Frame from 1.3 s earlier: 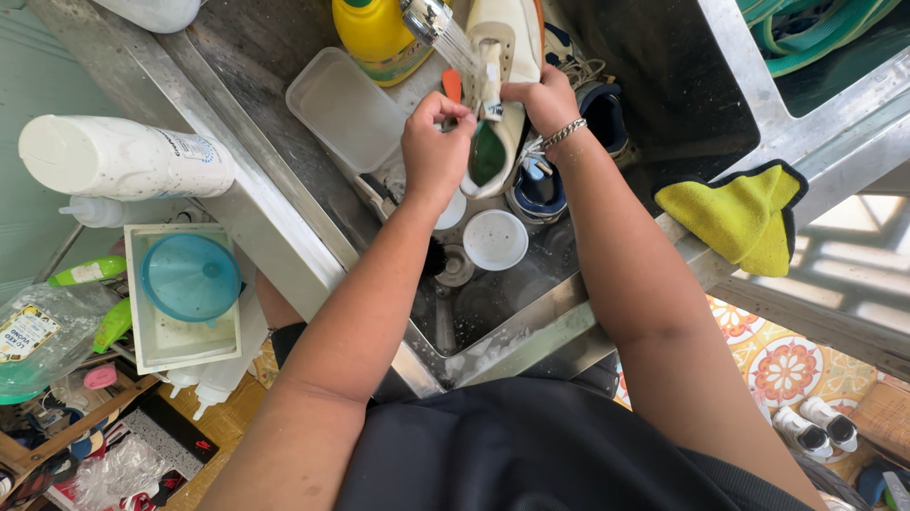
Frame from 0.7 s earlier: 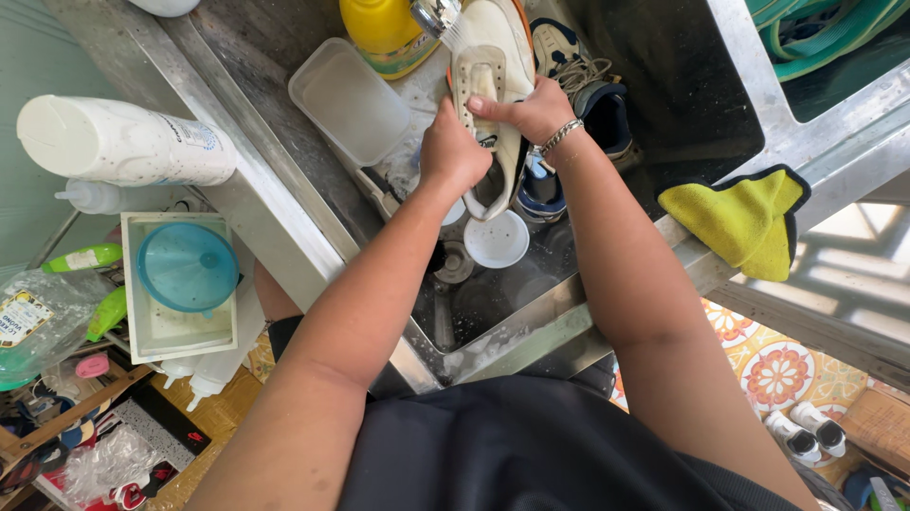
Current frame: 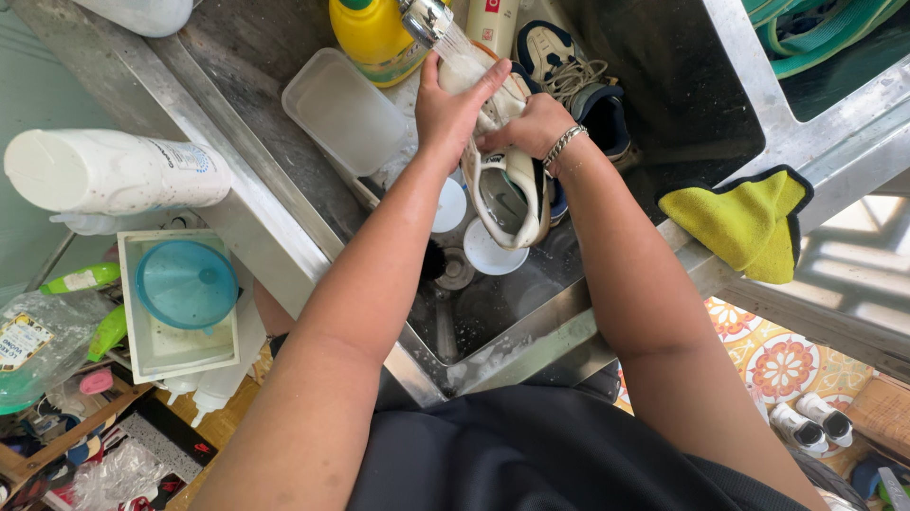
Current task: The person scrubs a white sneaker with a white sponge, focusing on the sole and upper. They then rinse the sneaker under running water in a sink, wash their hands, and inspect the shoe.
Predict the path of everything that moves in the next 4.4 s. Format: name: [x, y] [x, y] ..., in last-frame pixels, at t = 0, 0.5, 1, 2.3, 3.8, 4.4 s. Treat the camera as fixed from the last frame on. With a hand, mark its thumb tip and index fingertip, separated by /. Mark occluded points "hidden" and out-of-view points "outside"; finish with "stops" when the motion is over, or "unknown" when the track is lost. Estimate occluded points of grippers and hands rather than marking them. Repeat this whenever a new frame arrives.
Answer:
white sneaker: [499, 142] [513, 148] [514, 124] [543, 83] [470, 286] [414, 401]
left hand: [501, 63]/[456, 45] [469, 60]/[462, 50] [470, 50]/[469, 18] [504, 68]/[506, 57] [454, 343]/[441, 292] [430, 444]/[419, 415]
right hand: [485, 147]/[509, 137] [499, 152]/[514, 131] [511, 122]/[521, 100] [556, 37]/[576, 33] [469, 283]/[478, 259] [584, 309]/[558, 346]

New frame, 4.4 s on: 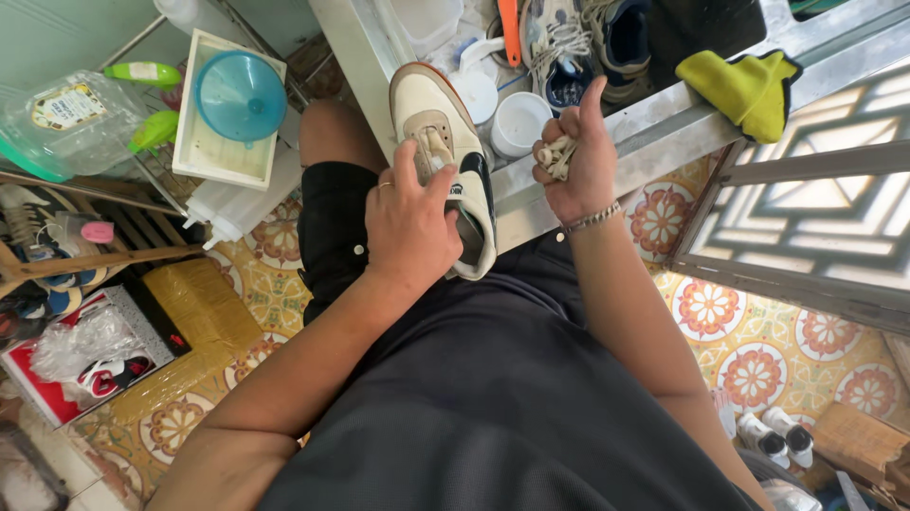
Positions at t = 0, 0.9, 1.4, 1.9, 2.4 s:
white sneaker: [449, 159] [447, 207] [437, 202] [436, 203] [442, 199]
bunch of beige shoelaces: [555, 156] [481, 214] [439, 248] hidden hidden
left hand: [452, 220]/[453, 168] [434, 187]/[424, 194] [416, 194]/[412, 198] [451, 226]/[423, 200] [439, 226]/[440, 196]
right hand: [607, 83]/[579, 136] [454, 266]/[448, 241] [451, 256]/[449, 245] [466, 259]/[475, 206] [491, 243]/[497, 189]

